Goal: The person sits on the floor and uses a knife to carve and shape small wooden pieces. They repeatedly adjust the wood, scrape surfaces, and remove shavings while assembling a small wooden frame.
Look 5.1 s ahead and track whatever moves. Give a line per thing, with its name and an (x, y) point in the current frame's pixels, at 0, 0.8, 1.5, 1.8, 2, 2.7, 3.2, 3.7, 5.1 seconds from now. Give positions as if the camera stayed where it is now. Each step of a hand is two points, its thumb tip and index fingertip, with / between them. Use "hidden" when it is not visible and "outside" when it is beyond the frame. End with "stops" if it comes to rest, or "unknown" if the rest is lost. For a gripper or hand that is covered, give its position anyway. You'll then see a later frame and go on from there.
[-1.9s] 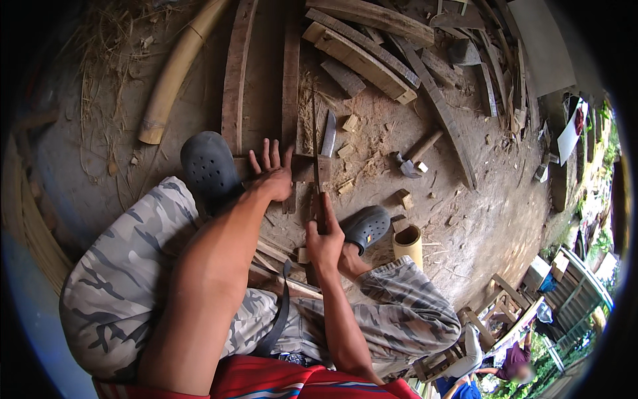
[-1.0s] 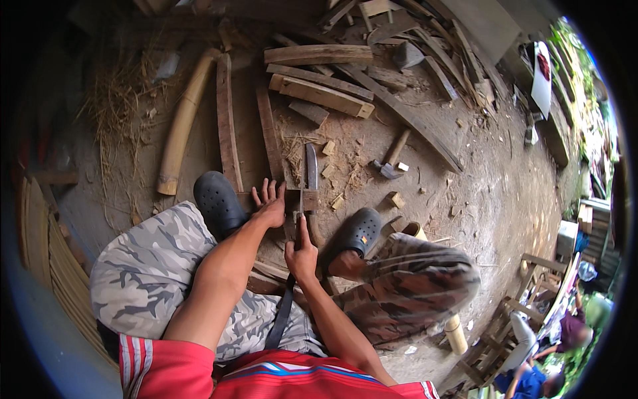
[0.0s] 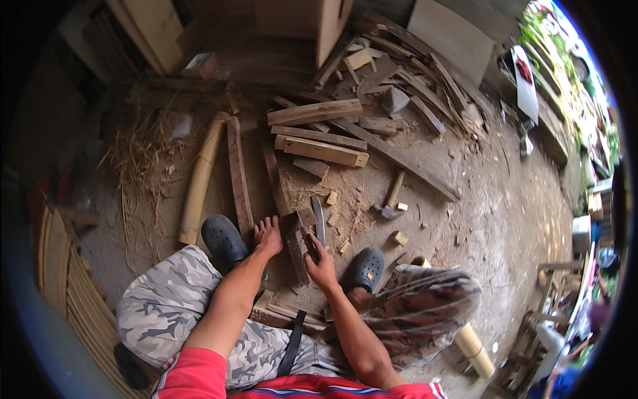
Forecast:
hand saw with wooden handle: (302, 227) (313, 243) (314, 257) (308, 253) (310, 254) (310, 257) (309, 239) stops
left hand: (279, 244)/(274, 217) (288, 246)/(279, 217) (273, 240)/(276, 214) (277, 240)/(277, 210) (279, 240)/(277, 211) (290, 211)/(276, 220) (286, 214)/(278, 225) (283, 210)/(277, 223) (272, 239)/(277, 214)
right hand: (307, 254)/(312, 233) (329, 285)/(333, 267) (320, 285)/(326, 268) (315, 288)/(322, 268) (317, 292)/(325, 271) (320, 298)/(326, 275) (318, 279)/(323, 255) (316, 276)/(318, 253) (308, 265)/(317, 247)

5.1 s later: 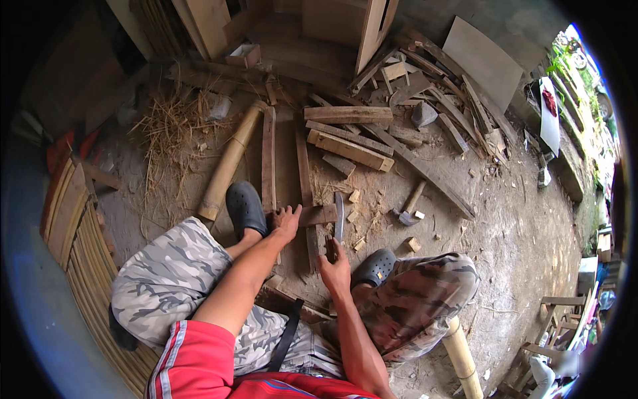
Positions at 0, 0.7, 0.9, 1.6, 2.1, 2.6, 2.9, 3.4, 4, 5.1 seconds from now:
hand saw with wooden handle: (326, 227) (329, 230) (328, 225) (329, 236) (332, 233) (321, 229) (325, 229) (323, 239) (322, 245) (316, 229)
short dark wooden plank: (288, 217) (285, 220) (288, 222) (288, 232) (290, 228) (280, 230) (278, 231) (277, 227) (277, 228) (281, 235)
left hand: (289, 228)/(298, 205) (304, 227)/(298, 206) (309, 207)/(299, 209) (321, 212)/(311, 212) (315, 208)/(303, 218) (306, 229)/(295, 211) (298, 238)/(296, 214) (297, 236)/(291, 210) (297, 235)/(290, 210) (300, 213)/(295, 221)
right hand: (323, 255)/(334, 239) (329, 258)/(337, 244) (331, 258)/(340, 247) (332, 266)/(342, 258) (336, 269)/(345, 258) (326, 263)/(332, 250) (332, 263)/(339, 250) (330, 274)/(338, 255) (331, 285)/(339, 262) (324, 270)/(329, 246)

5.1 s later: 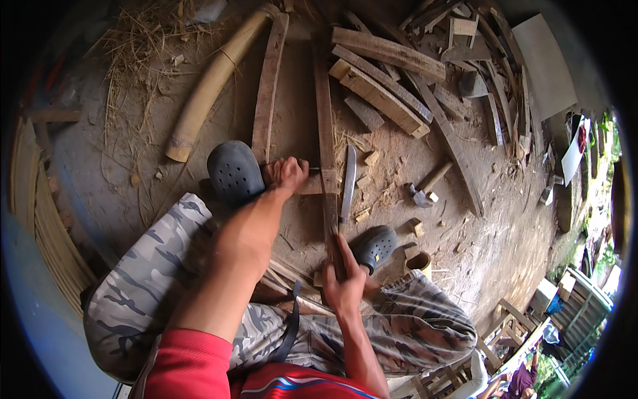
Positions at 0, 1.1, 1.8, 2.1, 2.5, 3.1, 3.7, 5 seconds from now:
hand saw with wooden handle: (328, 214) (328, 226) (332, 250) (329, 233) (330, 237) (324, 198) (328, 214) (324, 192)
right hand: (332, 272)/(341, 242) (333, 274)/(341, 241) (334, 286)/(341, 256) (334, 280)/(341, 250) (331, 282)/(341, 251) (328, 264)/(336, 234) (329, 264)/(339, 235) (327, 243)/(336, 212)

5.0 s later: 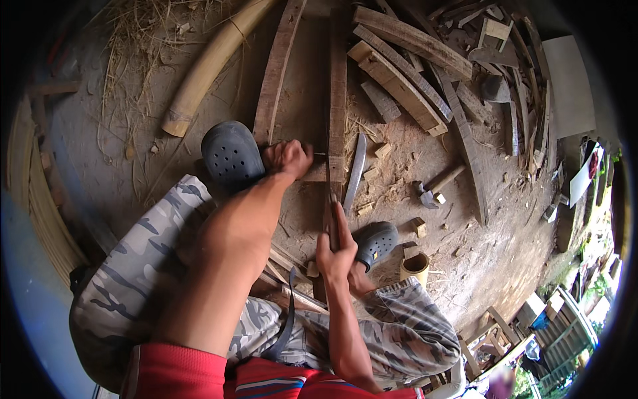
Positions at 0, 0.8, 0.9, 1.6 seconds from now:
hand saw with wooden handle: (329, 185) (328, 188) (330, 193) (330, 200)
right hand: (327, 239)/(340, 207) (330, 255)/(342, 222) stops

